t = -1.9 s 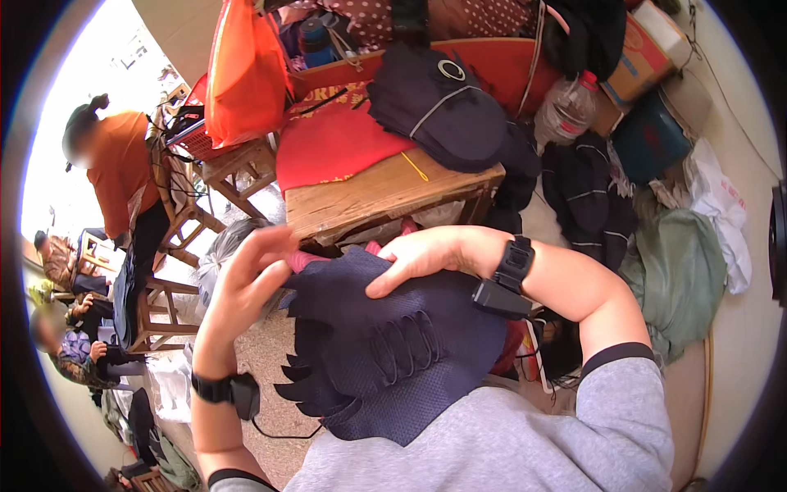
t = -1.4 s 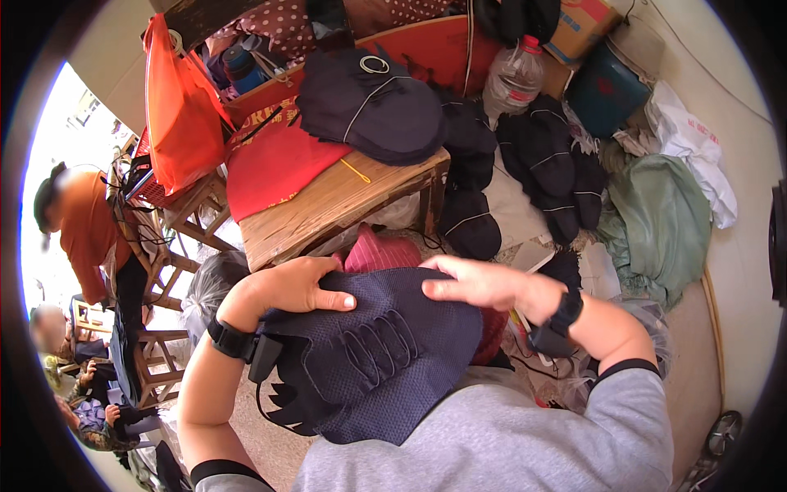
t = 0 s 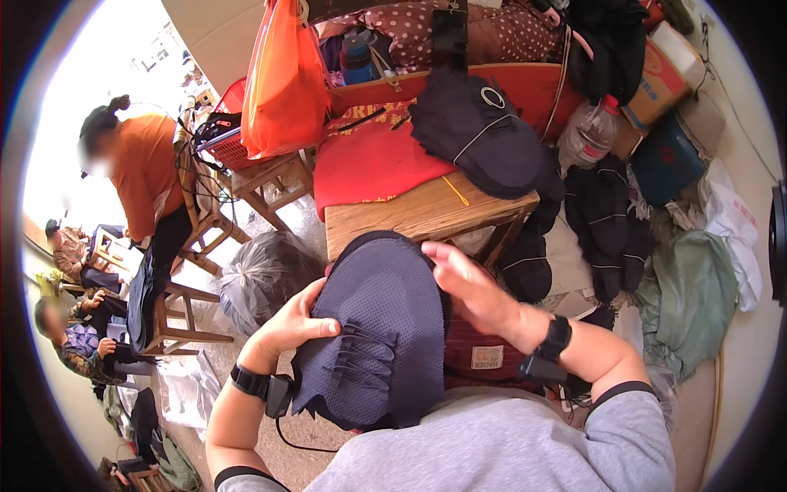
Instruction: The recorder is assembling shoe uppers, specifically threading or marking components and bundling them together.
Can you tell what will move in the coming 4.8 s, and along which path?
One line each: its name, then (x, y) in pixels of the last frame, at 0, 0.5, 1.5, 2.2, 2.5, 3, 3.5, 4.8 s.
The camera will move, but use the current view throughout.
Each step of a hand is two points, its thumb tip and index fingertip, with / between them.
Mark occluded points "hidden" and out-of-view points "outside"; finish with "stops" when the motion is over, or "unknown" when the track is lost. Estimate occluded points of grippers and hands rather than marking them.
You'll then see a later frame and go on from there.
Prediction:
stack of navy shoe uppers: (373, 330) (360, 333) (367, 325) (363, 341) (363, 350) (365, 346) (363, 346) (355, 339)
left hand: (341, 329)/(341, 277) (309, 342)/(331, 293) unknown
right hand: (437, 270)/(423, 250) (415, 279)/(390, 282) (382, 293)/(398, 239) (401, 334)/(389, 285) (406, 343)/(395, 296) (397, 340)/(392, 304) (399, 336)/(395, 296) (376, 324)/(389, 262)

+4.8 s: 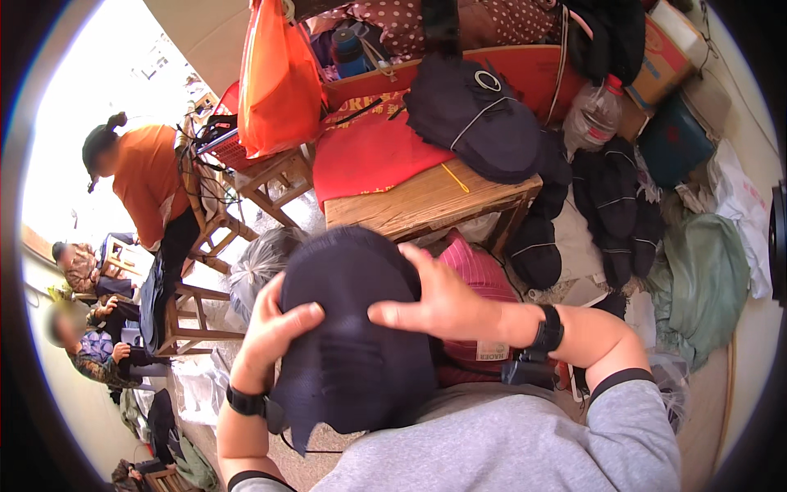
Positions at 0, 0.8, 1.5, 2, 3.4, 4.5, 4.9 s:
stack of navy shoe uppers: (354, 332) (418, 311) (423, 330) (459, 335) (440, 303) (449, 311) (453, 306)
white elastic band: (488, 81) (488, 81) (488, 81) (488, 81) (484, 87) (460, 171) (479, 158)
left hand: (322, 309)/(321, 275) (385, 265)/(390, 252) (378, 298)/(381, 269) (420, 286)/(413, 277) (420, 277)/(420, 265) (428, 279)/(426, 261) (436, 277)/(437, 262)
right hand: (375, 317)/(388, 253) (466, 260)/(429, 259) (462, 313)/(441, 274) (498, 310)/(462, 276) (484, 86)/(490, 88) (468, 146)/(455, 151) (496, 155)/(455, 111)

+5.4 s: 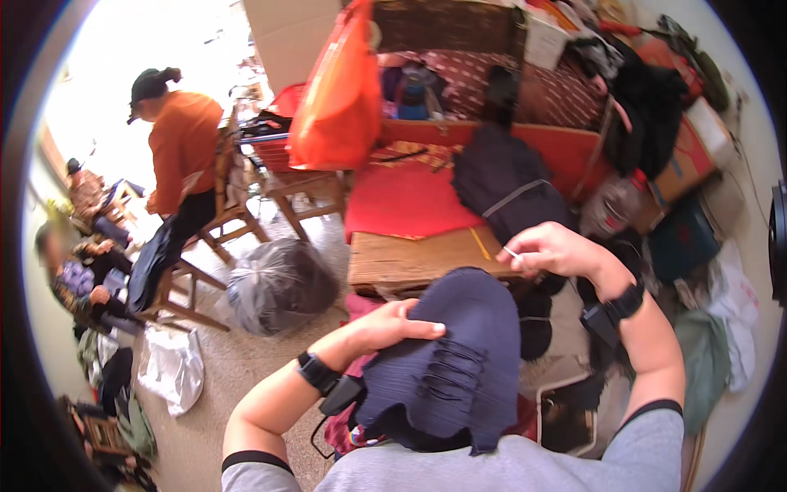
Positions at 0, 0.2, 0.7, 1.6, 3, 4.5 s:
white elastic band: (512, 255) (504, 270) (492, 289) (487, 308) (432, 345) (462, 344)
left hand: (444, 329)/(441, 315) (442, 329)/(439, 316) (439, 337)/(432, 317) (434, 337)/(426, 307) (376, 339)/(367, 359) (411, 379)/(371, 358)
right hand: (514, 263)/(506, 262) (498, 294)/(486, 272) (480, 316)/(468, 300) (467, 344)/(464, 300) (472, 341)/(467, 301) (511, 342)/(509, 344)

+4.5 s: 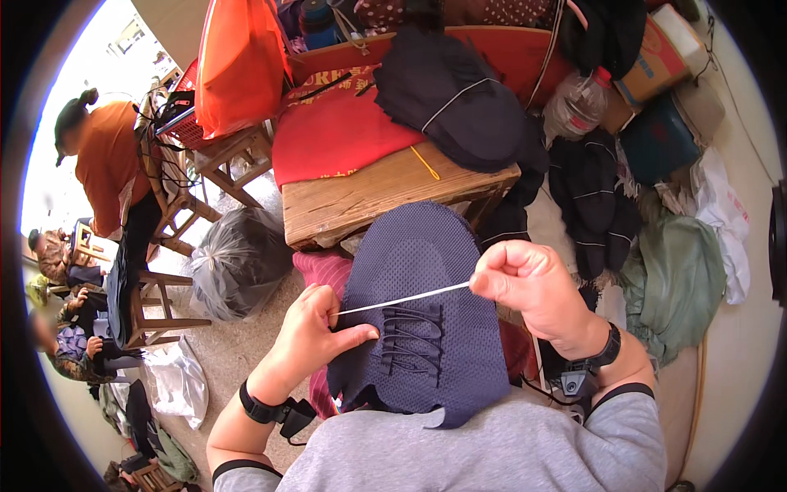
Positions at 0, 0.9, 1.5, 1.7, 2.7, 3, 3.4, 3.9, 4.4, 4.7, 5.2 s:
stack of navy shoe uppers: (418, 317) (409, 309) (410, 320) (408, 332) (424, 335) (438, 325) (445, 305) (453, 292) (437, 288) (421, 290) (462, 295)
white elastic band: (403, 299) (412, 332) (404, 357) (401, 381) (428, 337) (435, 328) (450, 305) (461, 284) (455, 282) (421, 293) (476, 294)
left hand: (375, 336)/(325, 322) (364, 338)/(327, 321) (359, 356)/(329, 335) (355, 380)/(324, 355) (365, 355)/(355, 329) (371, 346)/(361, 315) (397, 302)/(391, 255) (380, 250)/(392, 242) (320, 317)/(354, 291) (385, 259)/(398, 259) (379, 271)/(392, 268)
right hand: (473, 279)/(472, 282) (481, 289)/(472, 285) (459, 316)/(446, 309) (447, 309)/(432, 296) (523, 318)/(510, 313) (515, 277)/(511, 253) (510, 253)/(482, 236) (518, 267)/(489, 257) (515, 296)/(488, 277) (528, 323)/(491, 324) (514, 255)/(494, 224)

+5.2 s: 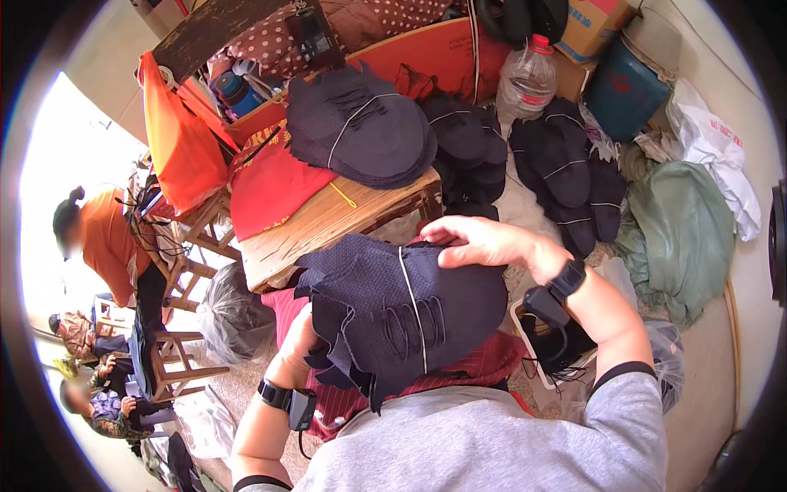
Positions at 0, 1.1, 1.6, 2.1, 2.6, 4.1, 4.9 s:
stack of navy shoe uppers: (403, 314) (522, 230) (531, 213) (500, 224) (513, 216) (505, 217) (505, 217)
white elastic band: (416, 310) (537, 236) (535, 202) (506, 220) (519, 212) stops
left hand: (325, 304)/(339, 299) (389, 314)/(392, 276) (398, 320)/(400, 284) (392, 311)/(391, 282) (391, 309)/(387, 284) (329, 188)/(322, 170) (297, 200)/(288, 192)
right hand: (439, 266)/(424, 237) (556, 250)/(552, 226) (549, 215)/(549, 209) (517, 236)/(526, 220) (476, 208)/(481, 193) (379, 120)/(377, 123) (446, 148)/(426, 126)

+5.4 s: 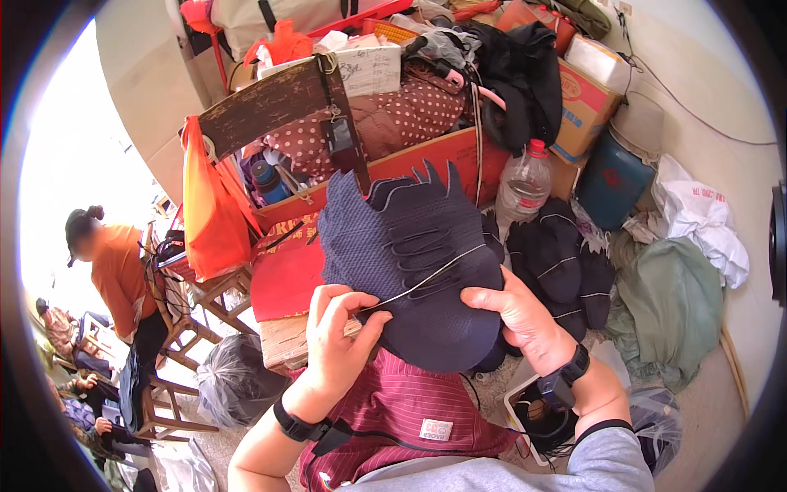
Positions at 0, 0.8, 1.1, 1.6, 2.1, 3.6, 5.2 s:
stack of navy shoe uppers: (416, 271) (427, 285) (422, 311) (442, 306) (555, 295) (560, 268) (561, 272)
left hand: (383, 319)/(372, 302) (328, 315)/(361, 302) (308, 334)/(351, 306) (353, 324)/(376, 308) (454, 404)/(457, 370) (469, 394)/(470, 380) (330, 397)/(327, 386)
right hand: (469, 292)/(458, 262) (475, 315)/(463, 288) (458, 345)/(450, 304) (484, 345)/(467, 311) (564, 324)/(560, 310) (567, 265)/(574, 264) (537, 450)/(530, 451)

